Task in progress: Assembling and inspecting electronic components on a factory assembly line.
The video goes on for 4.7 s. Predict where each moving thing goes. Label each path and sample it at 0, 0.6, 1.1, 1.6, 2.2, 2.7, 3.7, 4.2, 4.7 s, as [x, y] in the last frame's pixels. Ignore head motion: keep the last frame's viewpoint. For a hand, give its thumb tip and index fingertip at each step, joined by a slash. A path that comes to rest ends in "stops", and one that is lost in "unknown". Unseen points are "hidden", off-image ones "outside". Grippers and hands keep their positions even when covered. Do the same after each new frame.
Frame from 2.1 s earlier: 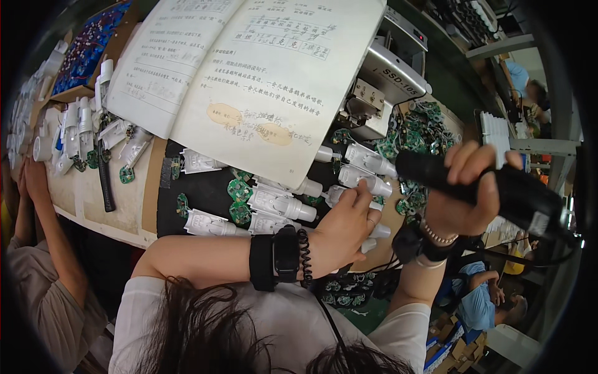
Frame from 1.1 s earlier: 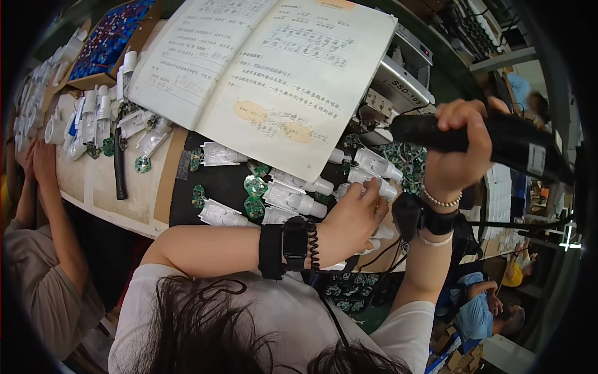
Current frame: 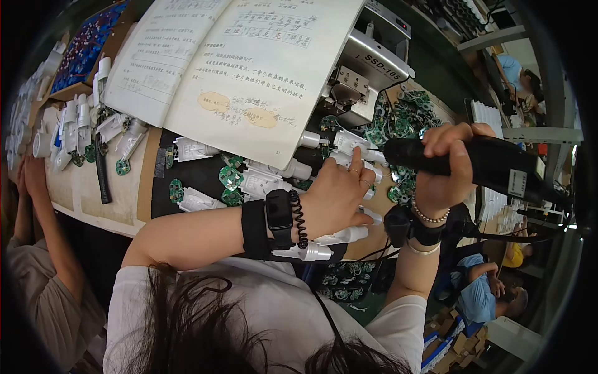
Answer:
black electric screwdriver: [469, 162] [447, 150] [438, 148] [460, 148] [440, 89] [386, 291] [241, 298] [174, 274] [163, 252]
left hand: [362, 219]/[358, 173] [362, 224]/[357, 174] [360, 224]/[357, 175] [362, 220]/[362, 166] [318, 255]/[318, 229] [239, 252]/[236, 246] [210, 246]/[204, 239] [217, 245]/[212, 238] [213, 244]/[211, 238]
right hand: [460, 149]/[476, 117] [423, 136]/[442, 107] [414, 135]/[431, 111] [442, 128]/[460, 104] [413, 69]/[426, 47] [404, 311]/[466, 251] [234, 335]/[299, 291] [172, 285]/[174, 241] [164, 255]/[157, 214]

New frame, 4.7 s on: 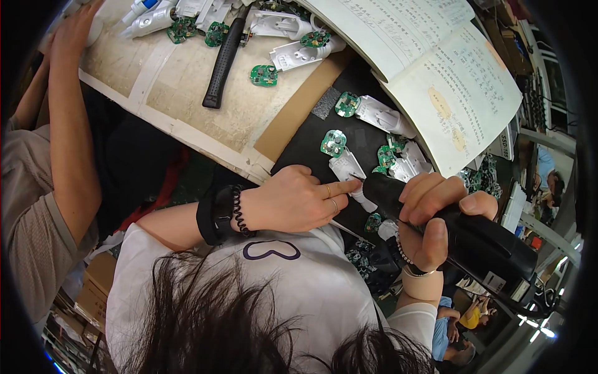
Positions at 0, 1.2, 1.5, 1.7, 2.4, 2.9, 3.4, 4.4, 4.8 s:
black electric screwdriver: [450, 229] [528, 209] [527, 182] [521, 189] [508, 197] [487, 153] [482, 146] [523, 243] [515, 252]
open paper workbook: [420, 61] [420, 61] [420, 61] [420, 61] [420, 61] [420, 61] [420, 61] [420, 61] [431, 44]
left hand: [332, 209]/[329, 202] [356, 162]/[365, 138] [357, 157]/[365, 132] [353, 155]/[369, 131] [355, 164]/[364, 147] [364, 164]/[370, 151] [365, 166]/[371, 151] [410, 124]/[442, 113] [421, 96]/[468, 81]
right hand: [427, 229]/[470, 200] [541, 203]/[546, 194] [534, 173]/[543, 169] [526, 174]/[537, 167] [519, 192]/[551, 166] [460, 123]/[498, 105] [450, 115]/[484, 101] [537, 246]/[546, 234] [526, 251]/[538, 240]

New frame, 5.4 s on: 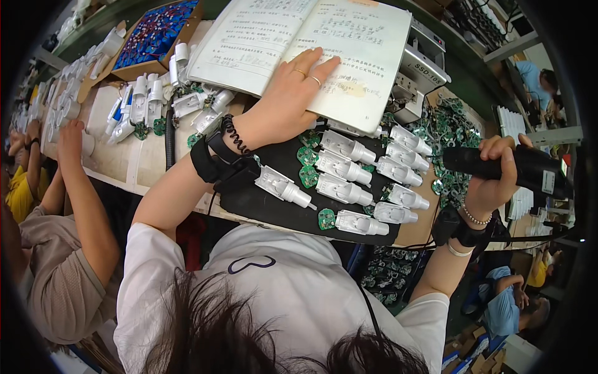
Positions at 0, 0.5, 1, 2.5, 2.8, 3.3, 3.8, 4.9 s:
black electric screwdriver: [505, 165] [484, 145] [489, 107] stops
open paper workbook: [301, 49] [302, 43] [302, 43] [302, 43] [302, 43] [302, 43] [313, 48] [294, 50]
white plastic housing with circuit board: hidden hidden hidden [420, 47] [421, 56] [384, 169] [350, 152] [363, 146]
left hand: [314, 102]/[336, 61] [275, 151]/[293, 102] [248, 177]/[260, 145] [250, 195]/[257, 172] [242, 191]/[246, 166] [239, 166]/[256, 127] [359, 30]/[357, 15] [401, 34]/[408, 17]
right hand: [509, 155]/[517, 131] [478, 136]/[489, 109] [454, 187]/[480, 176] [418, 66]/[420, 53] [424, 62]/[416, 54] [407, 185]/[404, 163] [374, 169]/[362, 159] [425, 221]/[431, 202]

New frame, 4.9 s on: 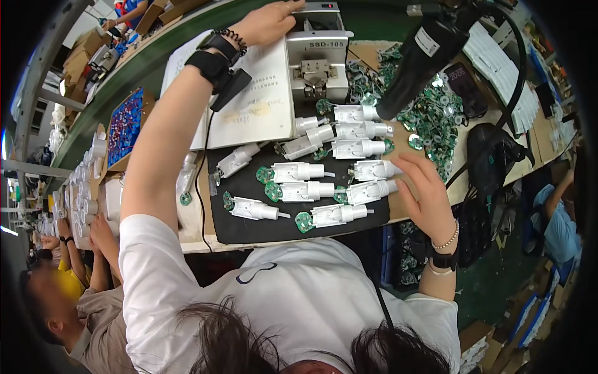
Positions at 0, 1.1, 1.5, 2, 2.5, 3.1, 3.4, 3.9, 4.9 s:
black electric screwdriver: [420, 64] [420, 64] [412, 57] [344, 19] [386, 148] [363, 221] [356, 214] [351, 215] [379, 54]
white plastic housing with circuit board: [337, 215] [337, 215] [337, 215] [340, 213] [343, 210] [338, 208] [339, 208] [340, 208] [352, 211]
left hand: [296, 24]/[297, 4] [290, 234]/[301, 214] [317, 230]/[335, 215] [317, 230]/[327, 215] [322, 237]/[341, 214] [325, 234]/[340, 211] [325, 234]/[341, 211] [325, 233]/[340, 211] [326, 223]/[327, 217]
right hand: [404, 183]/[398, 161] [393, 171]/[433, 125] [385, 56]/[391, 22] [309, 15]/outside [371, 132]/[381, 60] [340, 225]/[350, 177] [335, 217]/[346, 176] [337, 218]/[347, 184] [387, 176]/[393, 151]

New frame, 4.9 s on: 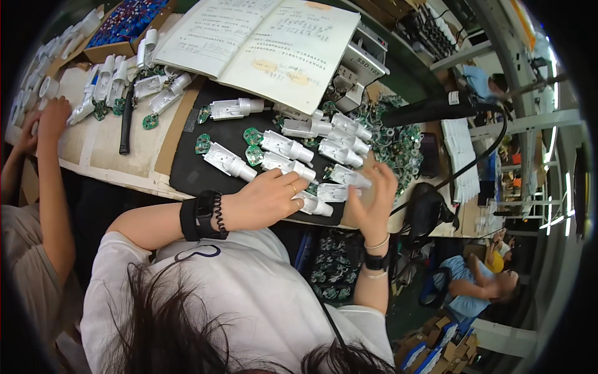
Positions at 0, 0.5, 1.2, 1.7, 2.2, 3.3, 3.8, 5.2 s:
open paper workbook: [257, 45] [257, 45] [257, 45] [257, 45] [257, 45] [257, 45] [257, 38] outside
white plastic housing with circuit board: [313, 205] [315, 210] [325, 218] [327, 216] [154, 118] [124, 95] hidden hidden
white plastic housing with circuit board: [336, 193] [336, 196] [320, 199] [331, 212] [176, 112] hidden hidden hidden
white plastic housing with circuit board: [349, 178] [349, 178] [342, 179] [336, 189] [304, 155] hidden hidden hidden
left hand: [289, 208]/[292, 202] [299, 217]/[300, 207] [302, 208]/[304, 196] [303, 204]/[303, 192] [142, 140]/[129, 115] [104, 84]/[89, 73] [162, 83]/[151, 55] [196, 14]/outside
right hand: [355, 187]/[370, 169] [338, 199]/[345, 185] [334, 185]/[342, 182] [326, 223]/[343, 197] [318, 190]/[331, 129] [179, 62]/[201, 11] [342, 73]/[347, 62] [332, 3]/outside

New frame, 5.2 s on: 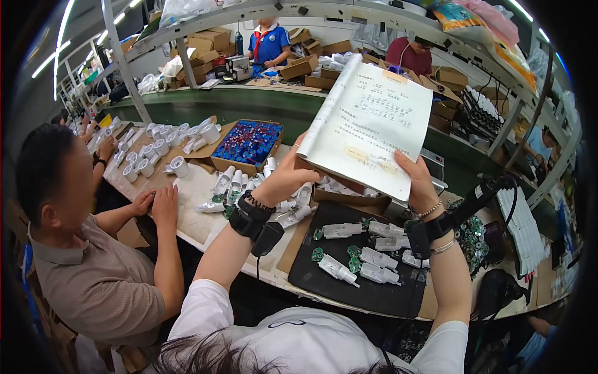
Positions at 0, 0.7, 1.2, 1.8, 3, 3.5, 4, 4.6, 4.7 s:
open paper workbook: [369, 126] [338, 112] [320, 107] [299, 102] [283, 109] [303, 109] [296, 109] [277, 109] [277, 109]
left hand: [319, 168]/[320, 133] [328, 117]/[330, 113] [315, 104]/[315, 102] [292, 108]/[290, 106] [296, 116]/[284, 122] [302, 106]/[295, 98] [349, 84]/[357, 74] [322, 270]/[333, 243] [321, 271]/[332, 245]
right hand: [396, 151]/[388, 143] [393, 183]/[402, 154] [423, 266]/[431, 228] [408, 275]/[410, 239] [415, 268]/[415, 236] [422, 286]/[423, 253] [409, 302]/[416, 275] [374, 287]/[375, 271] [373, 287]/[374, 272]

